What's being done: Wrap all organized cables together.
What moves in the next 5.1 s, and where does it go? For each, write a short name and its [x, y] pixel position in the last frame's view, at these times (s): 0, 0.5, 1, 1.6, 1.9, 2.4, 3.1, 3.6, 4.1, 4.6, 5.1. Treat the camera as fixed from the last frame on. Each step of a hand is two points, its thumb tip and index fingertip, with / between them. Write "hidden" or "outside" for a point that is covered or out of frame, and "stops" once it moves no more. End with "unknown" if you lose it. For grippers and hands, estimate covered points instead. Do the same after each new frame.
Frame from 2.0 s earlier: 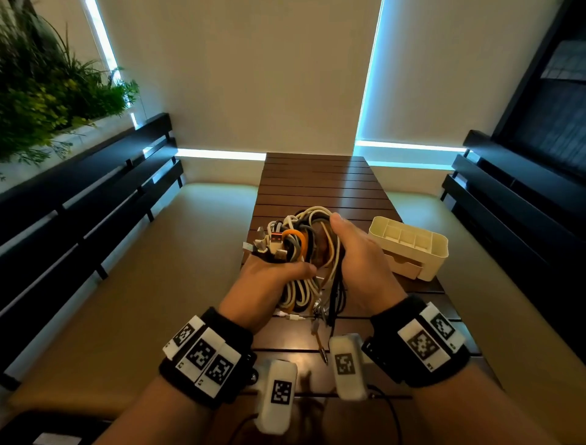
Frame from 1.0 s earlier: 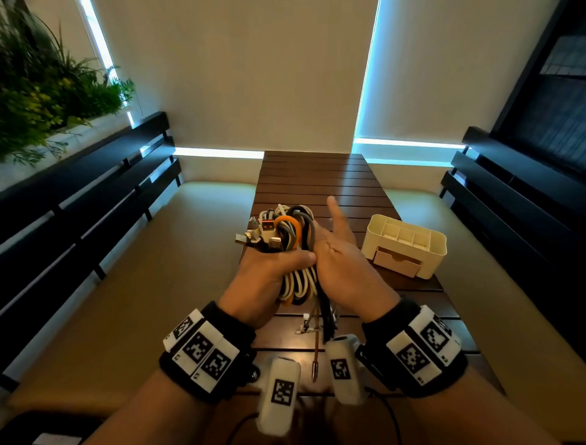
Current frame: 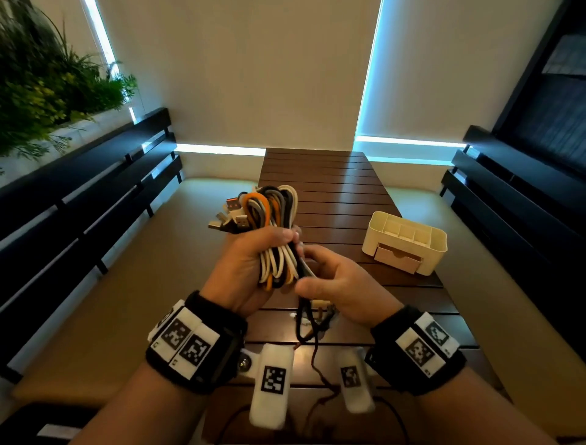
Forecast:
bundle of white, black and orange cables: [273, 234] [253, 231] [224, 213] [240, 219] [232, 219] [219, 204] [265, 216] [270, 219] [303, 233] [317, 241] [329, 242]
left hand: [295, 237]/[297, 236] [274, 229]/[278, 231] [241, 207]/[242, 207] [258, 218]/[259, 218] [250, 218]/[256, 211] [235, 201]/[237, 199] [286, 217]/[287, 214] [289, 218]/[289, 218] [335, 228]/[332, 232] [338, 239]/[338, 239] [346, 238]/[348, 234]
right hand: [286, 285]/[283, 250] [287, 289]/[289, 292] [316, 277]/[306, 282] [286, 263]/[294, 265] [304, 272]/[312, 273] [343, 251]/[351, 249] [268, 271]/[269, 236] [338, 238]/[341, 225] [338, 236]/[351, 210] [356, 220]/[370, 187] [351, 230]/[360, 189]

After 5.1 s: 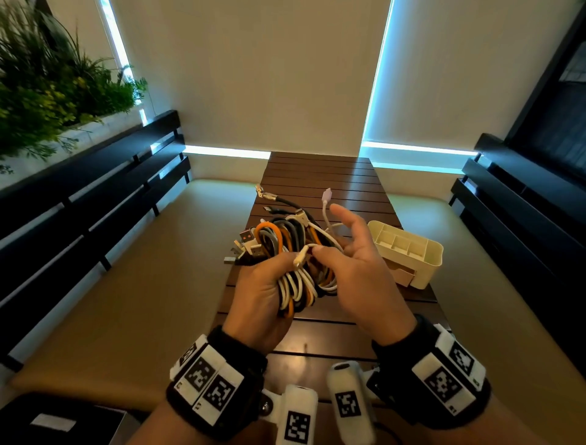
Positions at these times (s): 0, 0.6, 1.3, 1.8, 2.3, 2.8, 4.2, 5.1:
bundle of white, black and orange cables: [293, 257] [300, 259] [290, 267] [289, 272] [283, 260] [290, 260] [294, 245] [292, 248]
left hand: [307, 255]/[316, 249] [318, 263]/[322, 251] [301, 260]/[305, 244] [305, 272]/[312, 251] [306, 262]/[320, 240] [306, 264]/[318, 255] [308, 246]/[322, 231] [307, 252]/[319, 250]
right hand: [316, 245]/[328, 204] [333, 233]/[328, 227] [318, 247]/[297, 246] [313, 272]/[308, 259] [301, 253]/[300, 240] [315, 276]/[290, 212] [311, 241]/[305, 208] [316, 251]/[305, 238]

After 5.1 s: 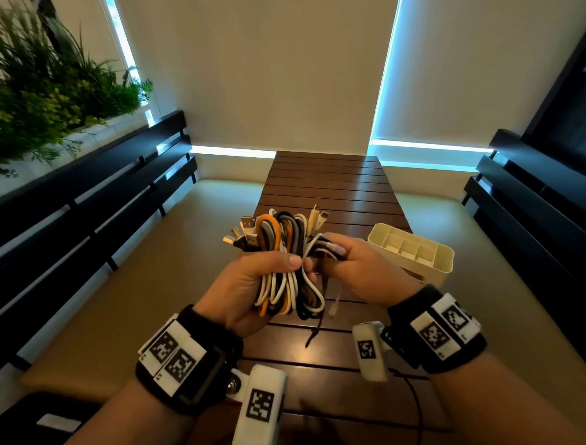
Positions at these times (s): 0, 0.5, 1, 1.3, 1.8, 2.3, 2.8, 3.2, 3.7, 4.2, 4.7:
bundle of white, black and orange cables: [284, 260] [281, 259] [284, 267] [286, 269] [283, 274] [276, 263] [268, 263] [265, 261] [265, 265] [266, 269] [271, 270]
left hand: [298, 265]/[312, 263] [293, 264]/[308, 255] [304, 272]/[310, 248] [309, 276]/[312, 250] [310, 274]/[316, 237] [291, 261]/[307, 234] [291, 263]/[298, 222] [288, 260]/[299, 228] [284, 263]/[296, 228] [288, 269]/[304, 224] [294, 272]/[306, 256]
right hand: [312, 262]/[299, 248] [332, 220]/[304, 243] [329, 217]/[302, 231] [316, 225]/[299, 219] [300, 242]/[298, 218] [311, 238]/[299, 219] [296, 244]/[291, 213] [286, 252]/[283, 213] [302, 246]/[289, 236] [290, 266]/[289, 251] [293, 271]/[313, 273]

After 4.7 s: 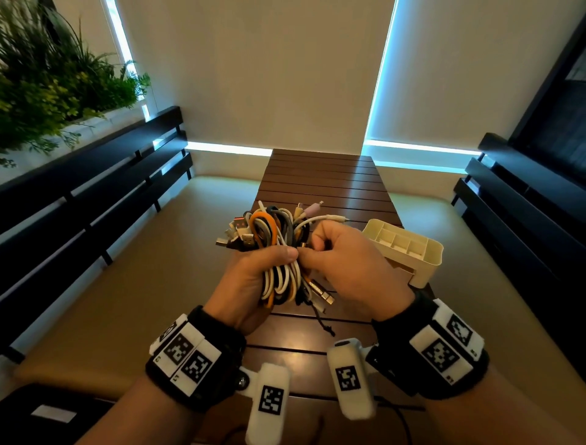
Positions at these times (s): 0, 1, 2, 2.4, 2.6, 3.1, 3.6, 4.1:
bundle of white, black and orange cables: [277, 252] [261, 243] [270, 247] [281, 250] [281, 252] [282, 249] [272, 247] [274, 253]
left hand: [300, 252]/[308, 242] [274, 242]/[282, 228] [286, 244]/[294, 222] [299, 250]/[305, 222] [297, 250]/[305, 228] [300, 248]/[305, 227] [293, 246]/[299, 222] [287, 249]/[297, 233]
right hand: [297, 254]/[317, 254] [299, 259]/[300, 235] [312, 247]/[300, 237] [314, 249]/[305, 245] [311, 256]/[303, 252] [310, 240]/[311, 254] [304, 241]/[298, 230] [293, 258]/[312, 254]

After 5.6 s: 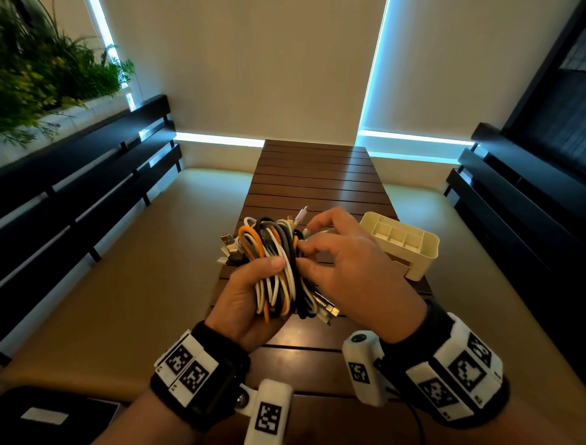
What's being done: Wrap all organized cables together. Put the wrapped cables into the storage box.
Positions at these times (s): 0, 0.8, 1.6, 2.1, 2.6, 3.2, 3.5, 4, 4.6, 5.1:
bundle of white, black and orange cables: [275, 266] [267, 251] [253, 254] [259, 254] [258, 261] [269, 283] [257, 287] [281, 270] [304, 257] [306, 262]
cream plastic storage box: [401, 243] [401, 243] [401, 243] [401, 243] [401, 243] [401, 243] [401, 243] [396, 242] [396, 247] [368, 257]
left hand: [291, 266]/[309, 246] [283, 250]/[294, 226] [272, 248]/[281, 240] [271, 250]/[284, 242] [272, 258]/[287, 236] [289, 287]/[299, 258] [277, 289]/[276, 276] [298, 269]/[295, 255] [319, 254]/[315, 243] [320, 258]/[316, 246]
right hand: [292, 258]/[293, 253] [295, 259]/[287, 234] [276, 252]/[271, 223] [276, 249]/[268, 238] [264, 274]/[271, 265] [269, 247]/[276, 230] [289, 257]/[289, 263] [375, 256]/[373, 257] [412, 260]/[408, 252] [389, 265]/[380, 263]

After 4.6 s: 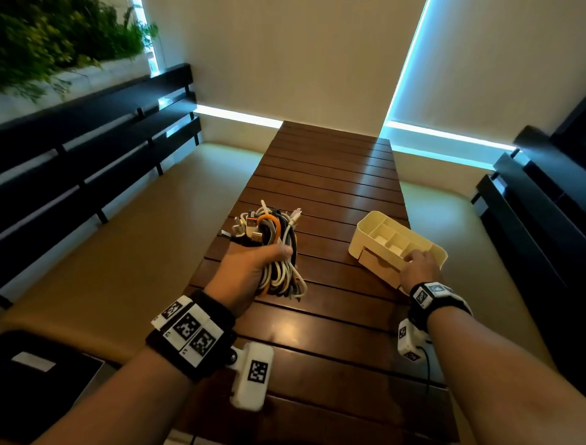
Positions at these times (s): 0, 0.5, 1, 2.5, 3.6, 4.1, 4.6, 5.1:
bundle of white, black and orange cables: [273, 250] [275, 255] [262, 261] [214, 284] [270, 298] [308, 339] [316, 345] [318, 340]
cream plastic storage box: [396, 251] [363, 259] [315, 280] [297, 295] stops
small pink box drawer: [380, 268] [380, 268] [380, 268] [279, 330] [277, 361] [288, 380] stops
left hand: [288, 249]/[289, 235] [289, 253]/[291, 240] [275, 262]/[284, 254] [226, 287]/[232, 270] [282, 314]/[292, 282] [301, 351]/[302, 315] [308, 343]/[311, 314] [310, 355]/[313, 315]
right hand: [410, 269]/[407, 259] [382, 271]/[373, 267] [329, 299]/[326, 294] [309, 330]/[304, 317] [310, 345]/[308, 341] [312, 352]/[308, 356] [318, 359]/[322, 336] [306, 360]/[318, 323]

